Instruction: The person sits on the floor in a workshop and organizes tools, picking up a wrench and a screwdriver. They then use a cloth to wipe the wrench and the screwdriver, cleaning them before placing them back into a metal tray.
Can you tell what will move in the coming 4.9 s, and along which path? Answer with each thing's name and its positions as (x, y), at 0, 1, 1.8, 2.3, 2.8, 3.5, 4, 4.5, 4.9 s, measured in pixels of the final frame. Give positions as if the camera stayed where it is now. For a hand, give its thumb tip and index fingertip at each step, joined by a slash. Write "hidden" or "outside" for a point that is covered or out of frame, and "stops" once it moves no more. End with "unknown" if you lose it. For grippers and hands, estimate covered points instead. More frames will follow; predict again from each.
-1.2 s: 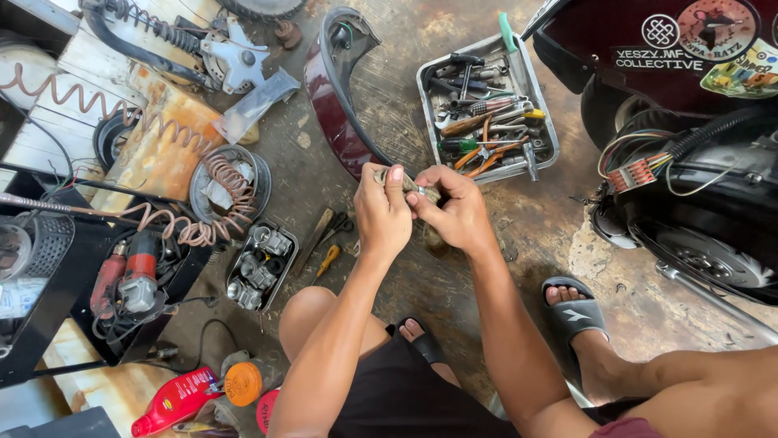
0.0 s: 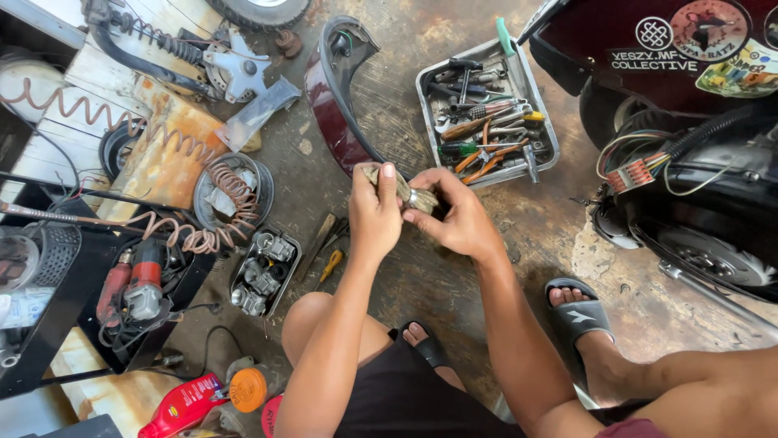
small silver metal ring: (413, 198) (419, 187) (417, 183) (416, 180) (420, 182) (417, 186) (417, 183) (413, 187) (419, 181)
left hand: (385, 169)/(388, 175) (412, 176)/(409, 178) (408, 174)/(405, 185) (409, 182)/(411, 174) (413, 180)/(404, 188) (410, 175)/(413, 183) (409, 180)/(410, 180) (403, 181)/(402, 165) (408, 184)/(416, 171)
right hand: (405, 217)/(412, 185) (427, 186)/(418, 202) (430, 194)/(421, 200) (421, 193)/(418, 180) (427, 188)/(420, 190) (424, 195)/(419, 198) (424, 189)/(425, 183) (413, 210)/(421, 181) (424, 186)/(425, 178)

